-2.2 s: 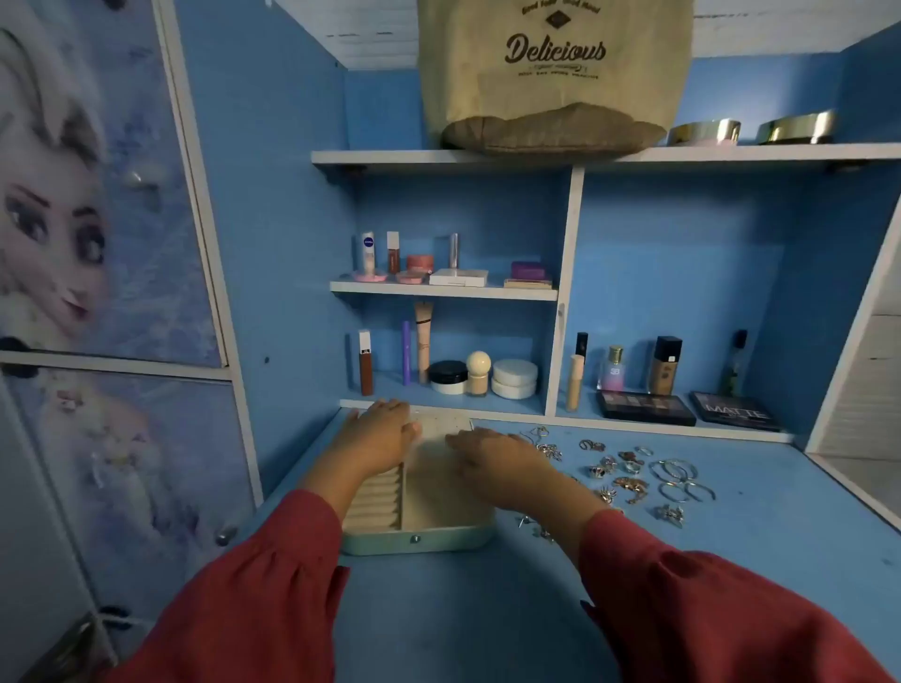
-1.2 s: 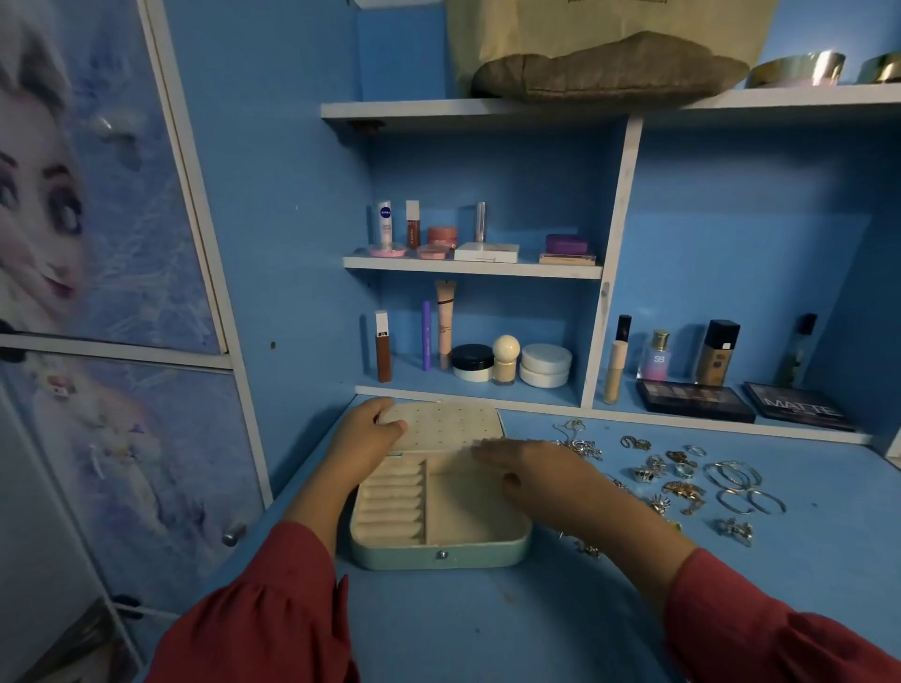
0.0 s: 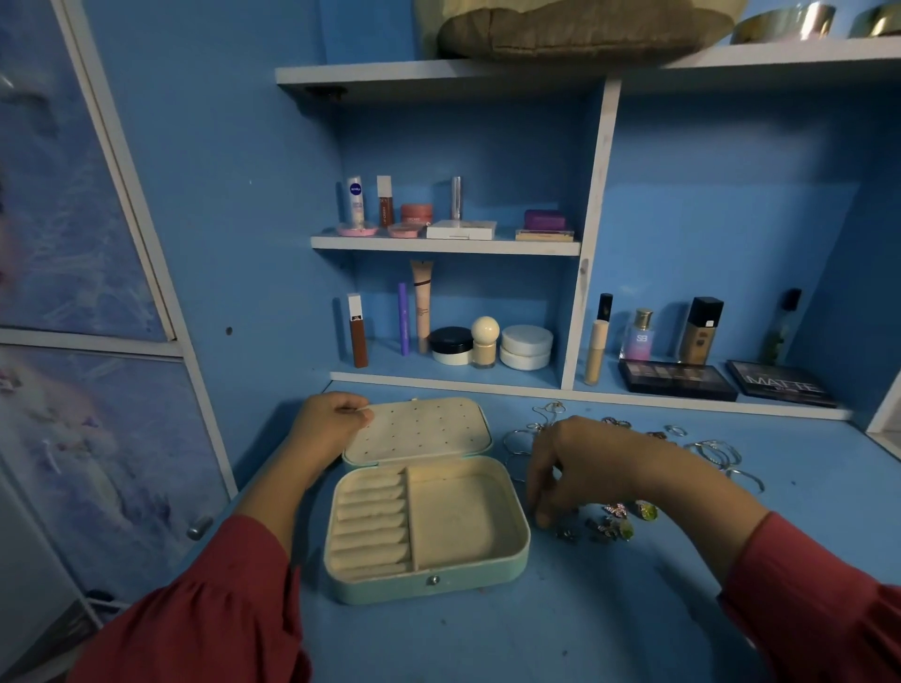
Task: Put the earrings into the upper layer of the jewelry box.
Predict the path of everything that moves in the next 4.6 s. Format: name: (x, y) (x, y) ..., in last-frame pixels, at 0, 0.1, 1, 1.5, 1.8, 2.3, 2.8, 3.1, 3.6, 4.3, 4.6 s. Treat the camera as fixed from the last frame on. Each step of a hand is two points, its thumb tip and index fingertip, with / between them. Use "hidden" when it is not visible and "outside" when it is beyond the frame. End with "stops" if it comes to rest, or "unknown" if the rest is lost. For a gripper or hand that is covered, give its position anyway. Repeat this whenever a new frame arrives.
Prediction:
mint green jewelry box: (425, 507) (424, 507) (425, 501) (429, 493) (432, 494) (423, 495) (421, 497) (421, 498) (419, 495) (427, 490) (426, 484)
small silver stud earring: hidden hidden (523, 429) (499, 415) (418, 393) (370, 379) (362, 377) (362, 377) hidden hidden hidden
left hand: (368, 414)/(367, 402) (367, 412)/(367, 401) (355, 390)/(365, 384) (348, 385)/(361, 371) (349, 380)/(360, 368) (347, 377)/(361, 366) (348, 373)/(361, 364) (348, 374)/(362, 363) (342, 372)/(356, 366) (338, 378)/(353, 380) (343, 375)/(358, 375)
right hand: (532, 517)/(518, 507) (531, 516)/(517, 507) (531, 427)/(523, 435) (507, 421)/(492, 419) (421, 396)/(419, 398) (374, 377)/(368, 376) (366, 369)/(363, 371) (366, 368)/(361, 371) (368, 368)/(369, 352) (413, 362)/(409, 339) (467, 448)/(491, 428)

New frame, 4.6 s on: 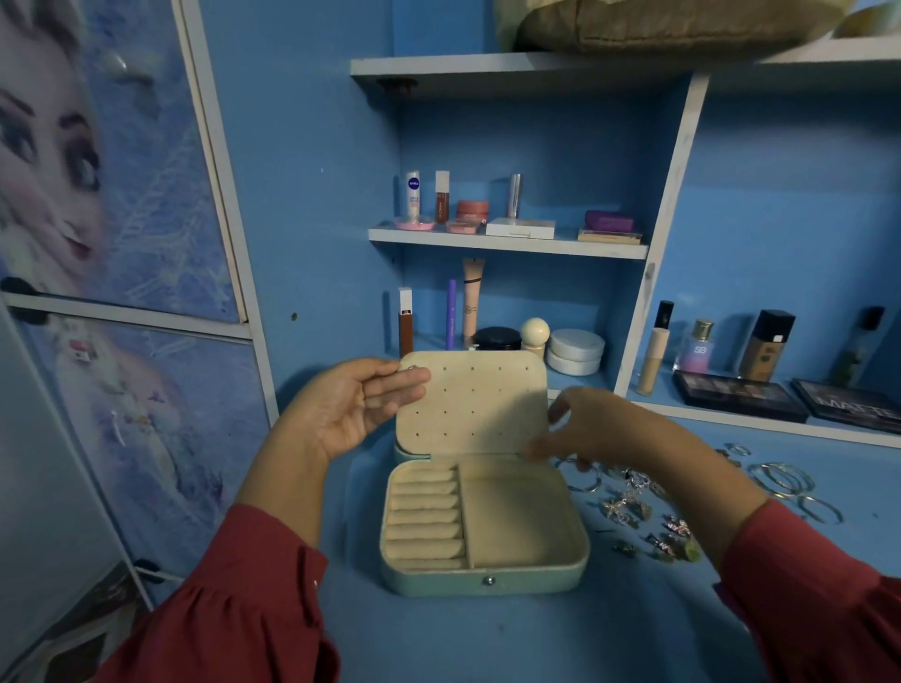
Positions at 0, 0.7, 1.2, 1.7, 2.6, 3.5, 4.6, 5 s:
mint green jewelry box: (479, 483) (483, 470) (489, 486) (495, 487) (496, 485) (492, 494) (474, 507) (475, 508)
tiny earring back: hidden hidden hidden hidden hidden (497, 447) (428, 468) (427, 471)
left hand: (400, 368)/(415, 369) (399, 384)/(407, 388) (417, 465)/(430, 459) (428, 478)/(426, 465) (429, 479)/(426, 466) (427, 477)/(424, 463) stops
right hand: (523, 450)/(545, 432) (538, 442)/(548, 435) (591, 453)/(576, 445) (614, 525)/(605, 520) (611, 523)/(606, 520) (497, 437)/(493, 443) (435, 460)/(428, 461) (439, 463)/(425, 463)

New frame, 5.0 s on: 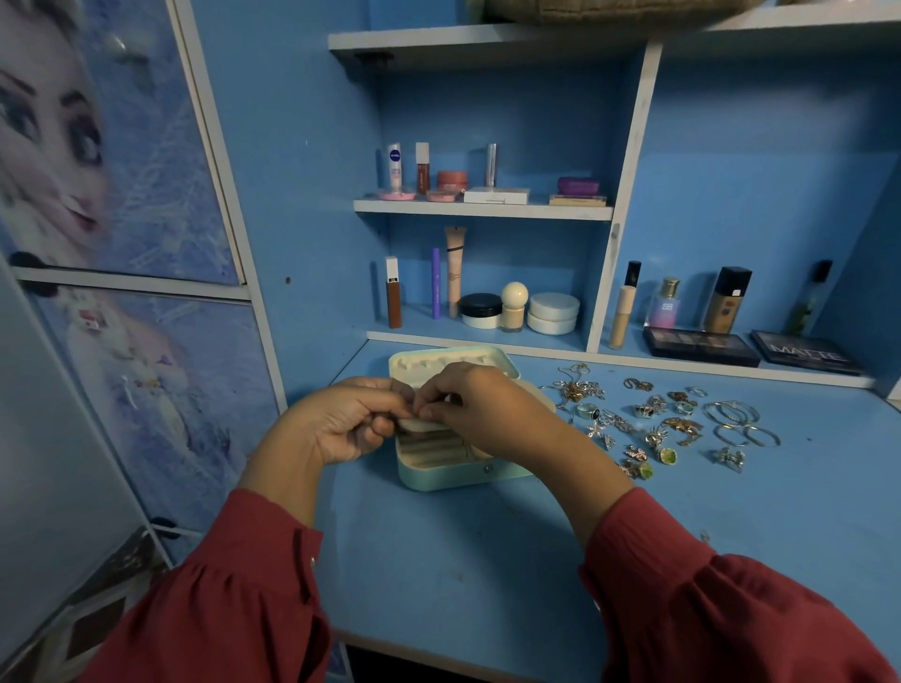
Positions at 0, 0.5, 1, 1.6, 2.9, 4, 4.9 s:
mint green jewelry box: (458, 444) (456, 444) (458, 444) (458, 443) (475, 425) (471, 404) (470, 405)
left hand: (411, 416)/(414, 403) (409, 413)/(416, 400) (409, 418)/(414, 401) (412, 417)/(414, 402) (417, 388)/(425, 394) (405, 321)/(404, 318) (396, 330)/(401, 320)
right hand: (424, 404)/(412, 406) (420, 401)/(425, 407) (417, 414)/(418, 416) (423, 409)/(420, 411) (506, 377)/(500, 382) (582, 443)/(584, 443) (586, 414)/(590, 414)

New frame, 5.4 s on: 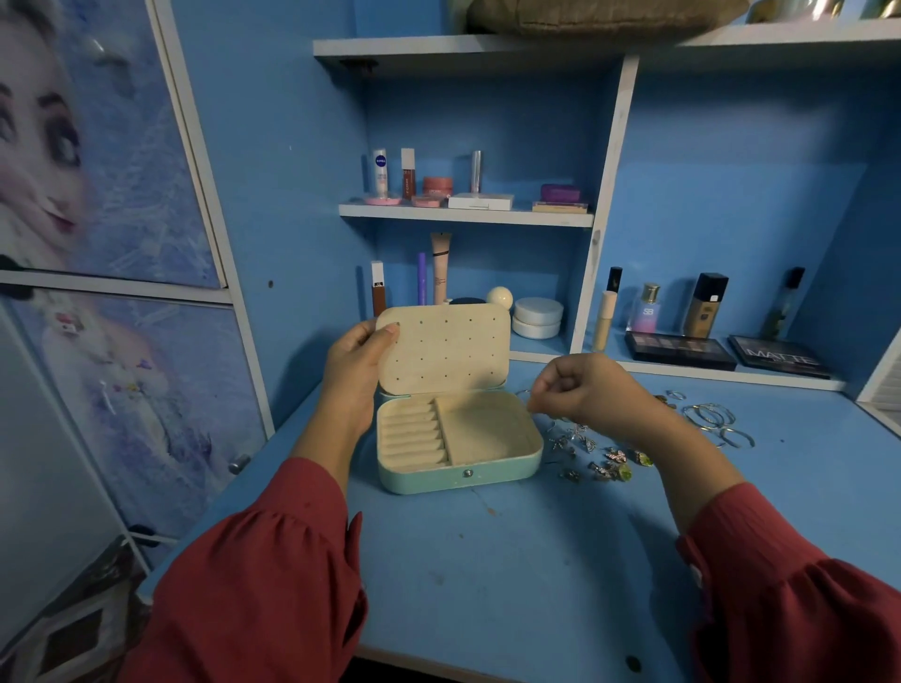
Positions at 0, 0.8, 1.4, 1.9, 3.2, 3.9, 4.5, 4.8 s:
mint green jewelry box: (455, 408) (437, 410) (430, 417) (431, 414) (455, 428) (455, 423) stops
small silver stud earring: (531, 408) (418, 360) (396, 348) hidden hidden hidden hidden hidden
left hand: (393, 328)/(397, 323) (392, 357)/(398, 346) (393, 355)/(400, 345) (393, 345)/(396, 345) (393, 382)/(401, 384) (387, 405)/(379, 386) (393, 408)/(380, 389) (396, 407)/(384, 390)
right hand: (527, 403)/(533, 402) (418, 359)/(414, 358) (401, 342)/(400, 343) (425, 328)/(444, 324) (539, 361)/(530, 368) (556, 467)/(552, 460) (554, 455)/(557, 457) (563, 439)/(553, 441)

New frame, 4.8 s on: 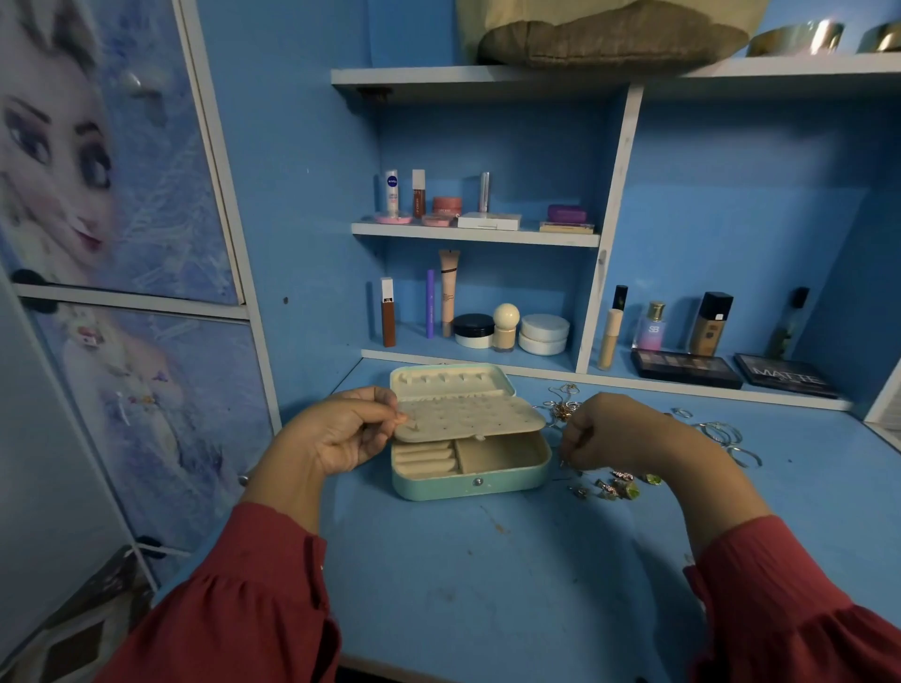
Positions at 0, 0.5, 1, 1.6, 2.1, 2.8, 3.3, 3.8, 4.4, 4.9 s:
tiny earring back: hidden (559, 434) (540, 378) (512, 390) (516, 390) (513, 389) (517, 388) (494, 394) (420, 403) (409, 410)
right hand: (570, 456)/(560, 458) (579, 432)/(557, 440) (553, 379)/(537, 379) (522, 389)/(509, 383) (521, 385)/(512, 383) (519, 392)/(513, 378) (522, 400)/(516, 377) (490, 400)/(493, 393) (425, 396)/(422, 404) (416, 396)/(410, 406)

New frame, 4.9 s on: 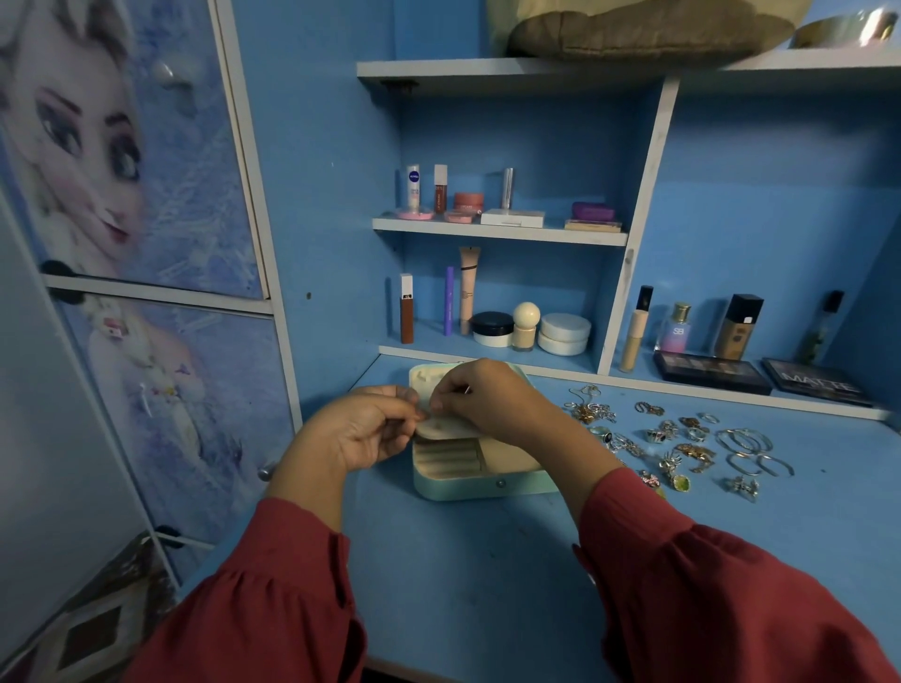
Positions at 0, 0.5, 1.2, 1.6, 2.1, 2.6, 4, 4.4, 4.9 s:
mint green jewelry box: (479, 446) (480, 446) (483, 445) (483, 444) (484, 445) (483, 444) (487, 419) stops
left hand: (427, 420)/(419, 401) (426, 417)/(416, 399) (424, 418)/(415, 398) (423, 417)/(414, 397) (419, 417)/(414, 397) (420, 419)/(414, 399) (425, 359)/(424, 352) (426, 354)/(430, 348) (421, 366)/(424, 358)
right hand: (438, 395)/(431, 405) (435, 400)/(432, 406) (440, 395)/(437, 397) (437, 398)/(439, 402) (435, 403)/(439, 408) (435, 402)/(436, 408) (550, 411)/(538, 391) (550, 412)/(544, 402) (576, 423)/(574, 422)

